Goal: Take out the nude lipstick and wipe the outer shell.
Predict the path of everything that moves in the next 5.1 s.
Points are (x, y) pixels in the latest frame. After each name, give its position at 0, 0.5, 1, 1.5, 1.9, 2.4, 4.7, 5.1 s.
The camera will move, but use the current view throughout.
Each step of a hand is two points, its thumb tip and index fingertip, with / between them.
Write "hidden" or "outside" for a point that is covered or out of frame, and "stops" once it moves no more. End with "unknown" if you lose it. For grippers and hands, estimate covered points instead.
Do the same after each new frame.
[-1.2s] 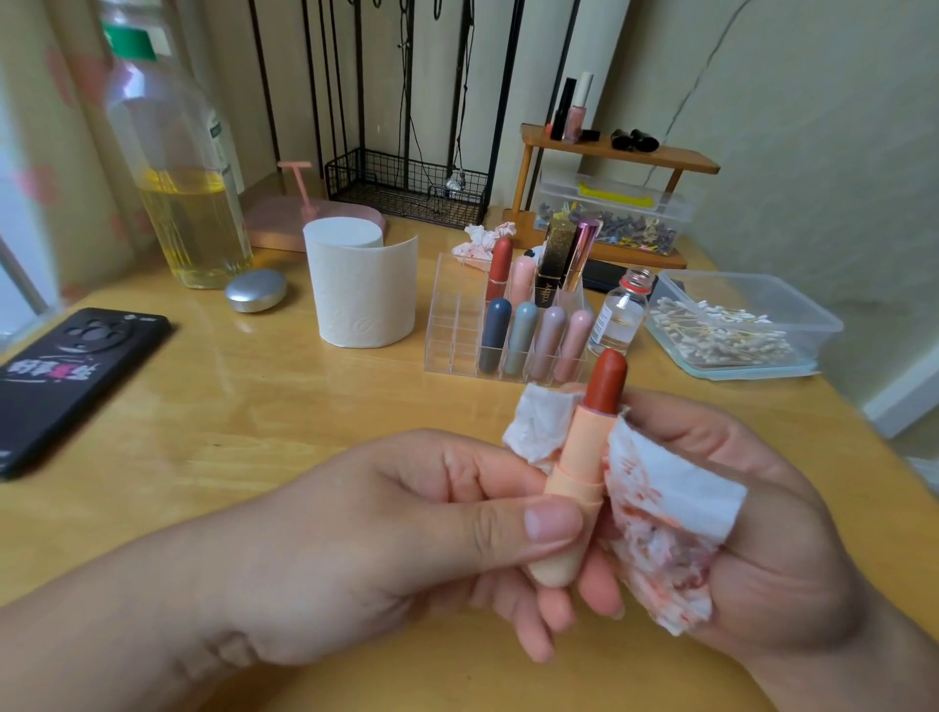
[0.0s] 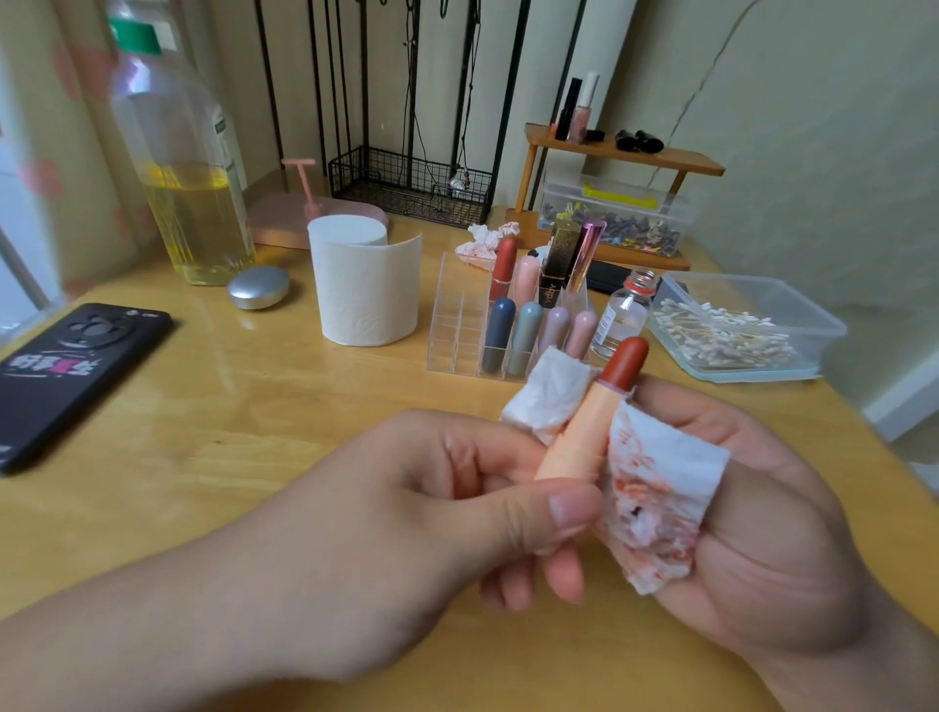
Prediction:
nude lipstick tube: (581, 445) (584, 435) (607, 419) (592, 434) (602, 436) (606, 455) hidden (529, 378)
lipstick-stained white tissue: (646, 477) (646, 473) (662, 467) (611, 479) (617, 487) (620, 499) hidden (686, 438)
left hand: (606, 514)/(579, 553) (582, 478)/(592, 535) (580, 455)/(595, 513) (583, 502)/(562, 466) (572, 510)/(576, 483) (554, 468)/(570, 530) unknown
right hand: (587, 418)/(526, 427) (600, 408)/(545, 417) (641, 395)/(561, 407) (552, 462)/(615, 468) (589, 459)/(602, 457) (594, 470)/(596, 451) unknown

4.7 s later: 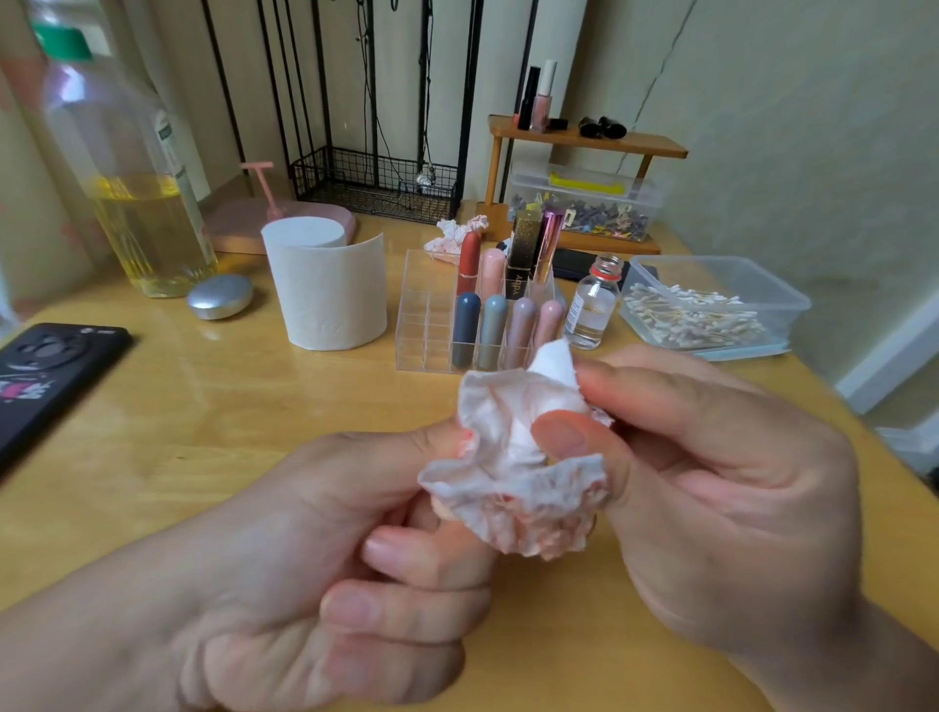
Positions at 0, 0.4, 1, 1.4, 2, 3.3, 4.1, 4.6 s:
nude lipstick tube: hidden (474, 372) (433, 391) (442, 393) (451, 418) (457, 467) (429, 301) (430, 349)
nude lipstick cap: (474, 545) (474, 545) (474, 545) (548, 391) (535, 409) (456, 434) (430, 259) (427, 306)
lipstick-stained white tissue: hidden (638, 422) (541, 517) (630, 476) (622, 479) (534, 453) (480, 246) (469, 296)

